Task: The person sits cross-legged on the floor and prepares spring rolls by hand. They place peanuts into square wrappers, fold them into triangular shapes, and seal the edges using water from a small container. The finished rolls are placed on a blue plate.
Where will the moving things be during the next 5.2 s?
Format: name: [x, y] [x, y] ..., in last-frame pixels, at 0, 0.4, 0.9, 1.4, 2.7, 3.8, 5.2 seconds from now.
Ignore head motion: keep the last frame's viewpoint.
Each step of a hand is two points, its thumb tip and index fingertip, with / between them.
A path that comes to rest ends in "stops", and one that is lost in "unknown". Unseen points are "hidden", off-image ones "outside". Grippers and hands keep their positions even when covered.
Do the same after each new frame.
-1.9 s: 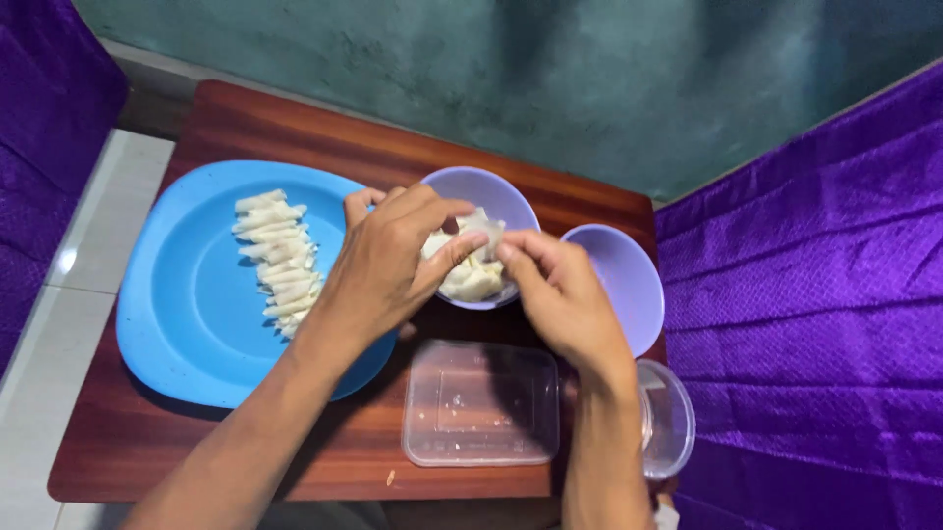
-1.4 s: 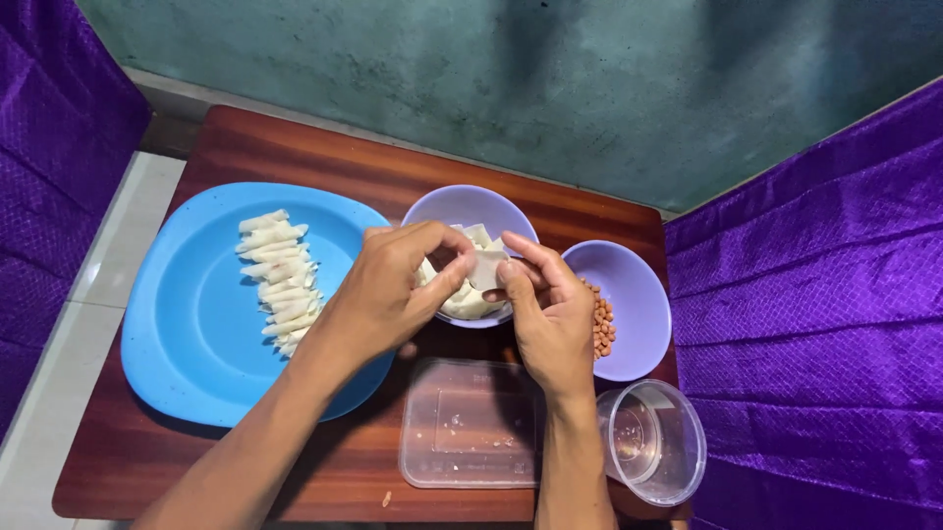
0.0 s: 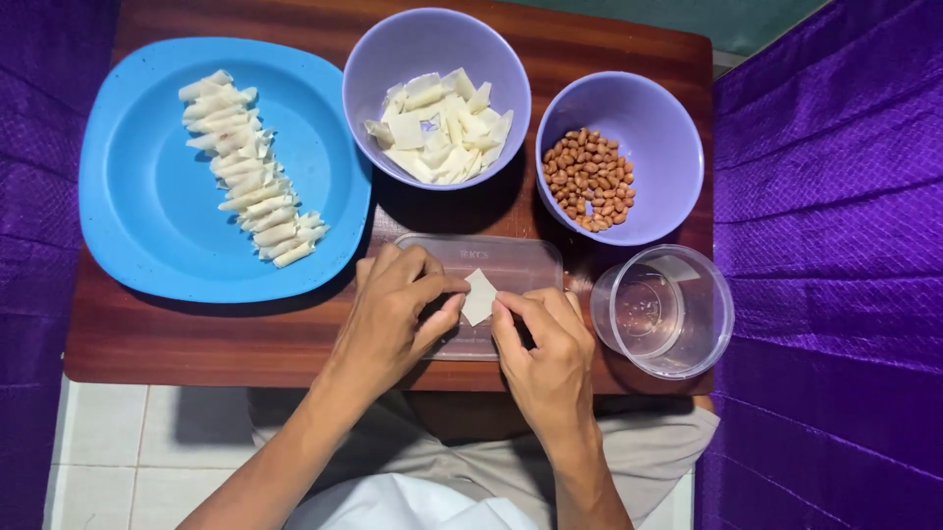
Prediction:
left hand: [462, 304]/[465, 291] [464, 294]/[462, 287] [560, 234]/[575, 209] [571, 242]/[560, 231] [571, 248]/[627, 204] [478, 323]/[501, 284] [479, 326]/[481, 320]
right hand: [497, 312]/[498, 297] [502, 298]/[497, 295] [630, 216]/[618, 179] [641, 189]/[612, 167] [655, 193]/[656, 172] [499, 319]/[485, 312] [492, 324]/[486, 314]

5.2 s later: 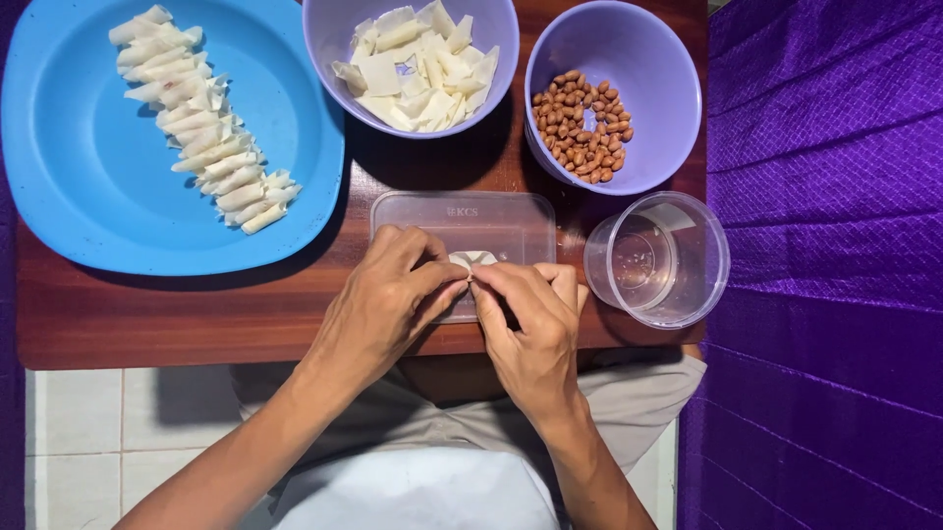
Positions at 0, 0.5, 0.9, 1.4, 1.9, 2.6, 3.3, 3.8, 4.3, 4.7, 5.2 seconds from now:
small white spring roll wrapper: [471, 264] [470, 262] [470, 257] [479, 254] [478, 252] [479, 247] [467, 240] [467, 237] [461, 231] [451, 240] [472, 257]
left hand: [458, 286]/[460, 279] [460, 282]/[459, 277] [459, 279]/[461, 274] [464, 268]/[448, 276] [467, 268]/[453, 272] [466, 260]/[457, 262] [463, 253]/[465, 231] [462, 253]/[462, 242] [455, 247]/[452, 243] [433, 233]/[442, 223] [459, 273]/[475, 248]
right hand: [471, 282]/[464, 271] [470, 282]/[463, 276] [471, 273]/[465, 268] [473, 271]/[473, 264] [477, 269]/[474, 266] [478, 264]/[475, 261] [472, 254]/[470, 252] [469, 251]/[468, 249] [460, 245]/[459, 244] [459, 248]/[460, 244] [479, 262]/[448, 282]

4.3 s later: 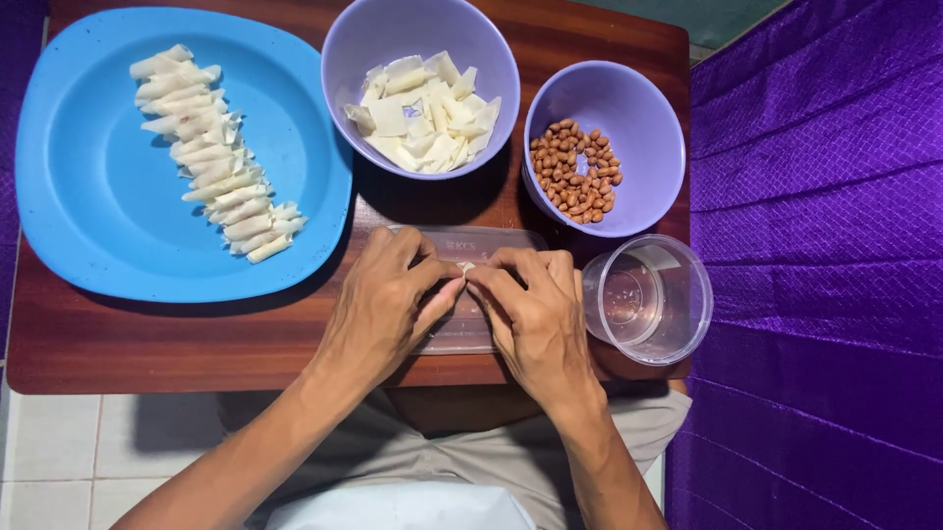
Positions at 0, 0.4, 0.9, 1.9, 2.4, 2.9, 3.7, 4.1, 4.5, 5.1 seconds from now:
small white spring roll wrapper: [466, 268] [456, 278] [478, 298] [477, 289] [515, 305] [567, 313] [581, 350] [574, 339] [557, 336] [521, 328]
left hand: [459, 284]/[457, 279] [441, 271]/[449, 262] [467, 311]/[483, 287] [483, 313]/[480, 302] [520, 327]/[515, 320] [579, 317]/[564, 318] [591, 362]/[583, 352] [572, 351]/[569, 347] [553, 344]/[545, 343] [524, 353]/[517, 342]
right hand: [466, 283]/[464, 281] [464, 285]/[465, 281] [486, 301]/[455, 318] [484, 300]/[484, 277] [529, 311]/[529, 285] [655, 303]/[624, 316] [612, 352]/[607, 358] [605, 371]/[635, 325] [575, 366]/[642, 354] [542, 372]/[630, 345]

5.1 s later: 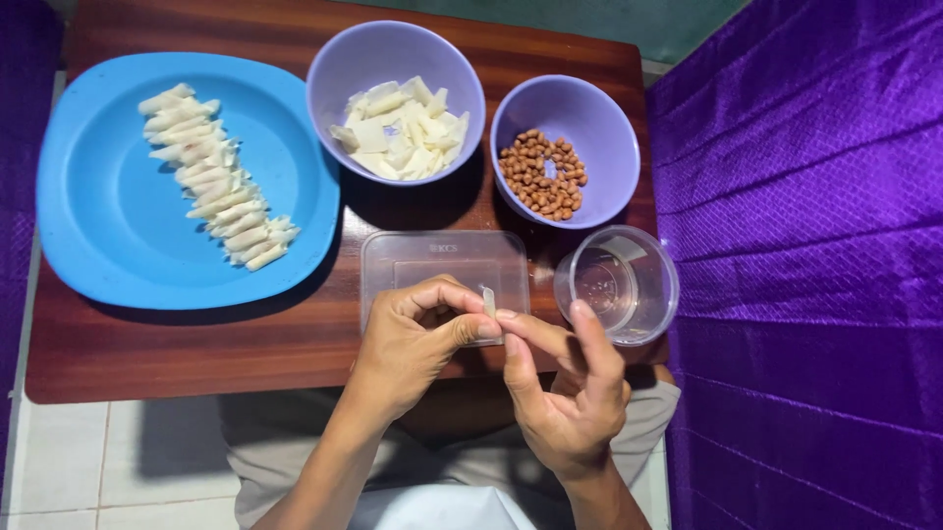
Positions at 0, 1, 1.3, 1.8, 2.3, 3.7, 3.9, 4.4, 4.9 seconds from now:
small white spring roll wrapper: [488, 305] [434, 306] [438, 307] [333, 335] hidden hidden hidden hidden hidden
left hand: [493, 328]/[487, 320] [442, 330]/[437, 321] [447, 331]/[439, 323] [341, 364]/[314, 340] [46, 223]/[47, 193] [288, 67]/[311, 50] [294, 87]/[295, 41] [295, 104]/[301, 61] [279, 99]/[297, 58]
right hand: [510, 344]/[578, 306] [441, 350]/[438, 324] [449, 343]/[450, 317] [349, 361]/[339, 346] [146, 213]/[132, 207] [381, 152]/[372, 141] [389, 138]/[384, 120] [383, 106]/[381, 102] [385, 143]/[384, 140]

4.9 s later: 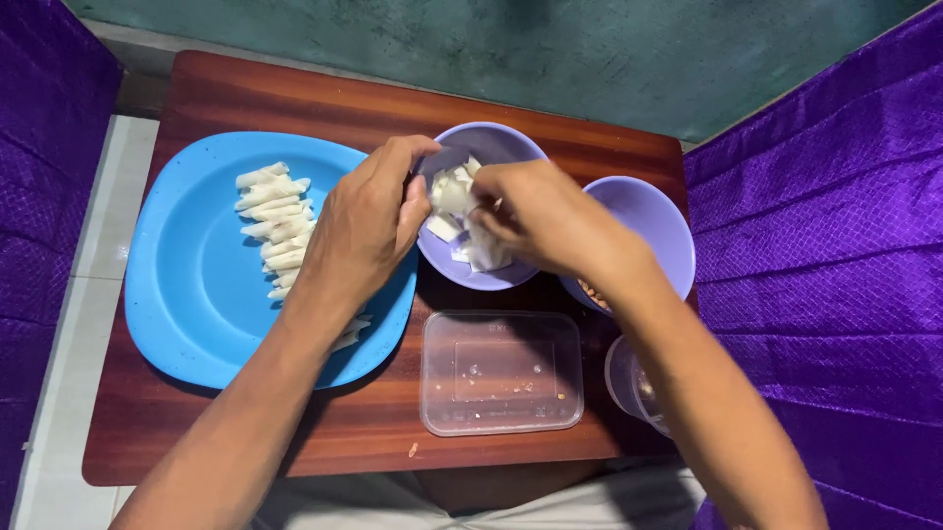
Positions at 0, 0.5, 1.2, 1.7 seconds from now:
small white spring roll wrapper: hidden hidden [483, 202] [479, 221]
left hand: [415, 181]/[438, 149] [424, 186]/[446, 170] [421, 192]/[429, 181] [475, 231]/[489, 179]
right hand: [486, 220]/[483, 217] [527, 215]/[517, 200] [503, 212]/[481, 211] [503, 244]/[491, 231]

